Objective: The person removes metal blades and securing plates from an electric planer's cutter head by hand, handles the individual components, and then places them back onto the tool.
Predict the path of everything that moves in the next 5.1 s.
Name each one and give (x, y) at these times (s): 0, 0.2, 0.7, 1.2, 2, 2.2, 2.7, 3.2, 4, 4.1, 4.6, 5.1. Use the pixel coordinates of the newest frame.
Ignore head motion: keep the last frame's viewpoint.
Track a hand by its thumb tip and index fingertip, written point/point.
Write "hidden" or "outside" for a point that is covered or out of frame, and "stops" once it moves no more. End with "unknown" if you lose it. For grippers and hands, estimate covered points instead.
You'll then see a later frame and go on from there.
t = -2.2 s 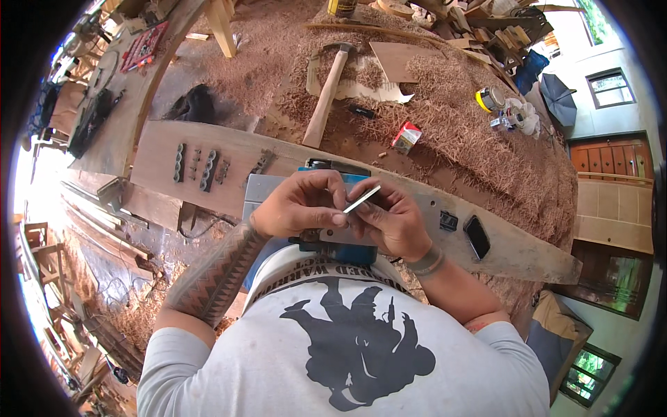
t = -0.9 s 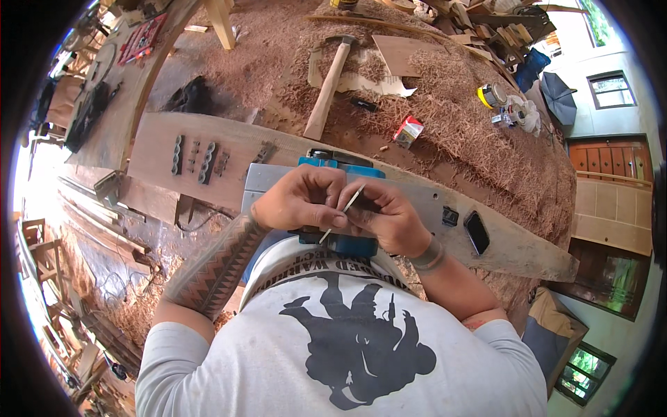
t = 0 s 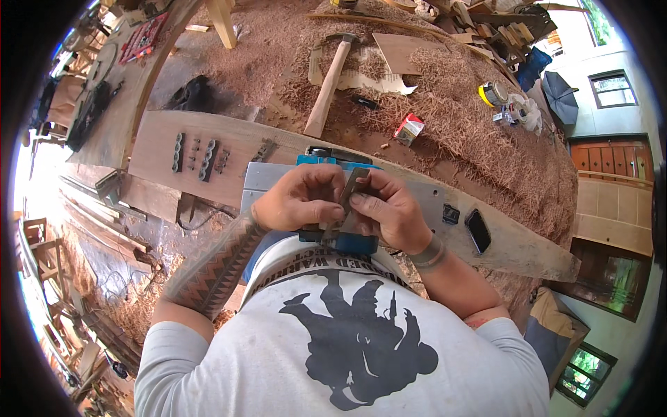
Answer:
slotted metal planer blade: (347, 196) (343, 201) (339, 206) (362, 238) (363, 192) (361, 190) (361, 195) (361, 195) (362, 199) (364, 200) (362, 196) (374, 169)
left hand: (341, 217)/(333, 207) (338, 204)/(337, 203) (337, 209)/(354, 196) (340, 213)/(351, 197) (331, 189)/(330, 188) (329, 189)/(330, 186) (330, 191)/(326, 189) (328, 192)/(328, 189) (331, 196)/(321, 185) (331, 196)/(323, 186) (335, 196)/(326, 185) (340, 194)/(337, 187)
right hand: (354, 194)/(344, 194) (354, 196)/(347, 198) (350, 201)/(346, 206) (359, 214)/(340, 217) (355, 210)/(348, 177) (355, 211)/(347, 177) (351, 214)/(341, 178) (351, 214)/(342, 176) (351, 221)/(340, 176) (348, 224)/(338, 179) (351, 212)/(341, 180) (388, 169)/(374, 156)

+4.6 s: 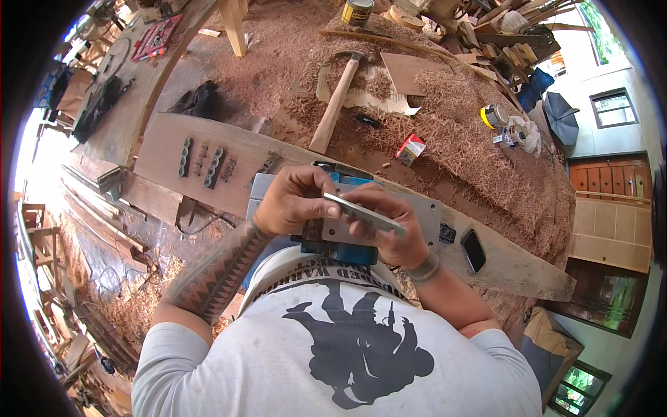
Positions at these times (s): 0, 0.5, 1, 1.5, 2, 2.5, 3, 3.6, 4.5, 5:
slotted metal planer blade: (364, 214) (376, 188) (380, 199) (372, 193) (368, 194) (364, 196) stops
left hand: (338, 212)/(330, 202) (342, 211)/(340, 204) (352, 233)/(344, 221) (356, 233)/(343, 219) (352, 232)/(331, 219) (354, 237)/(325, 216) (351, 232)/(320, 215) (350, 232)/(322, 214) (352, 233)/(322, 219) (352, 230)/(326, 223)
right hand: (352, 229)/(344, 197) (389, 189)/(377, 176) (398, 187)/(370, 182) (374, 195)/(363, 176) (368, 197)/(353, 182) (366, 199)/(352, 182) (365, 201)/(349, 183) (366, 200)/(351, 182) (363, 201)/(348, 182) (367, 197)/(346, 186)

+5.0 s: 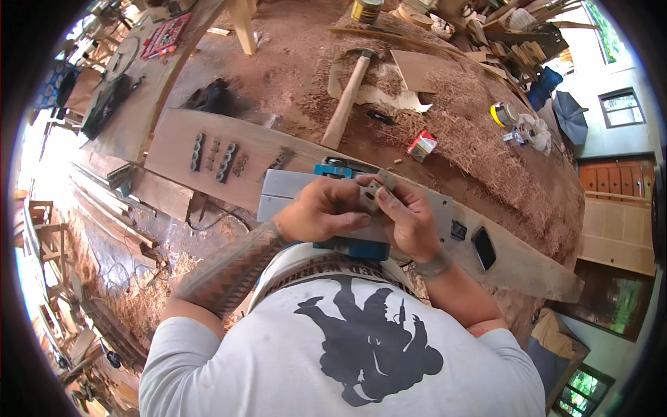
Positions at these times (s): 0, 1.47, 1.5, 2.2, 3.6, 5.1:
slotted metal planer blade: (376, 191) (377, 197) (377, 199) (400, 190) hidden (387, 191)
slotted metal planer blade: (280, 161) (338, 147) (336, 151) (357, 198) (372, 187) (368, 187)
left hand: (366, 223)/(340, 215) (331, 140)/(332, 132) (335, 151)/(338, 143) (344, 207)/(352, 192) (360, 224)/(342, 195) (374, 201)/(346, 200)
right hand: (382, 191)/(361, 180) (386, 177)/(370, 186) (389, 175)/(373, 184) (390, 177)/(395, 176) unknown

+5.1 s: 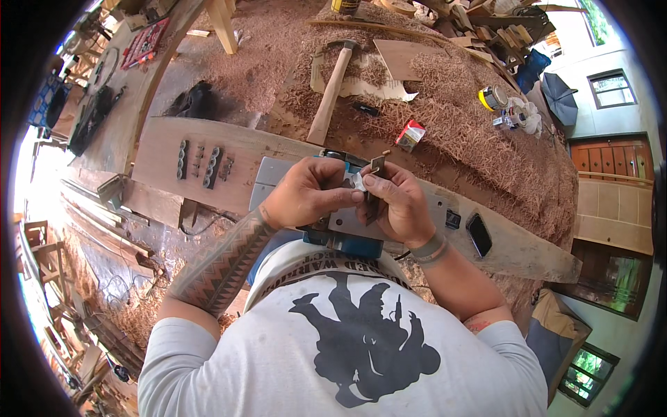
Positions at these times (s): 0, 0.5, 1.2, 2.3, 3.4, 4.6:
slotted metal planer blade: (353, 185) (338, 204) (334, 165) (335, 162) (332, 155) (334, 173)
left hand: (361, 198)/(333, 200) (350, 188)/(335, 192) (319, 162)/(335, 159) (339, 180)/(344, 155) (352, 185)/(341, 156) (298, 129)/(328, 156)
right hand: (372, 175)/(363, 177) (374, 180)/(363, 164) (372, 182)/(371, 177) (364, 193)/(361, 186) (357, 195)/(356, 189) (351, 200)/(350, 194)

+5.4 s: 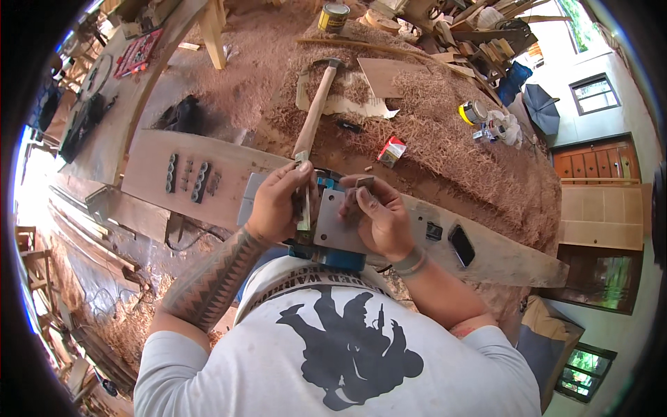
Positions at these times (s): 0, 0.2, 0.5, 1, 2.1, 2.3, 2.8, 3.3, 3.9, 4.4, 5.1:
slotted metal planer blade: (356, 198) (363, 207) (362, 210) (366, 206) (367, 204) (364, 206) (351, 193) (351, 188) (355, 185) (339, 200) (334, 208)
slotted metal planer blade: (303, 196) (298, 198) (295, 204) (296, 205) (293, 208) (292, 210) (295, 208) (293, 205) (294, 202) (229, 166) (244, 197)
left hand: (304, 162)/(310, 183) (297, 157)/(303, 189) (293, 157)/(302, 194) (287, 154)/(301, 195) (296, 161)/(302, 198) (296, 164)/(300, 201) (290, 164)/(296, 198) (290, 159)/(293, 195) (294, 154)/(300, 191) (224, 145)/(235, 146) (238, 174)/(231, 174)
right hand: (361, 188)/(347, 177) (363, 188)/(355, 175) (371, 176)/(352, 174) (371, 175)/(358, 177) (373, 180)/(371, 181) (362, 186)/(369, 183) (346, 199)/(352, 179) (345, 204)/(351, 173) (347, 215)/(352, 168) (341, 214)/(332, 185) (330, 211)/(322, 189)

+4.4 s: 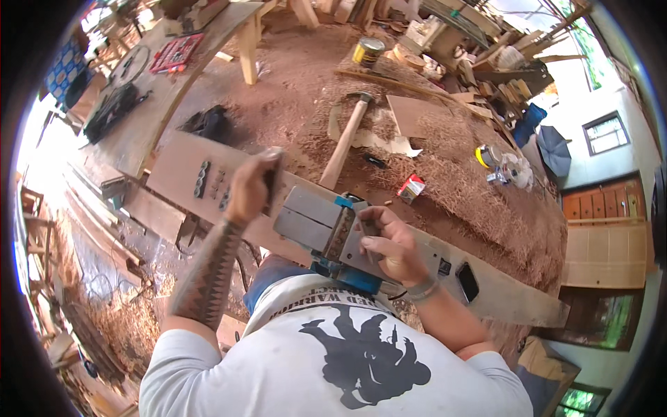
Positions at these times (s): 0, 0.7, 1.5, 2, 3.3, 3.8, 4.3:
slotted metal planer blade: (368, 229) (363, 235) (374, 210) (386, 196) (459, 311) (353, 383) hidden
slotted metal planer blade: (273, 183) (272, 215) stops
blue electric planer: (346, 242) (350, 238) (367, 243) (359, 238) stops
left hand: (268, 163)/(277, 166) (270, 191)/(263, 190) (349, 213)/(346, 193) (461, 363)/(456, 347) (331, 307)/(339, 296) (308, 277)/(316, 277) (396, 342)/(405, 339)
right hand: (369, 241)/(362, 215) (359, 238)/(354, 217) (381, 204)/(371, 196) (408, 207)/(393, 186) (461, 309)/(459, 305) (357, 375)/(352, 378) (378, 320)/(376, 324)

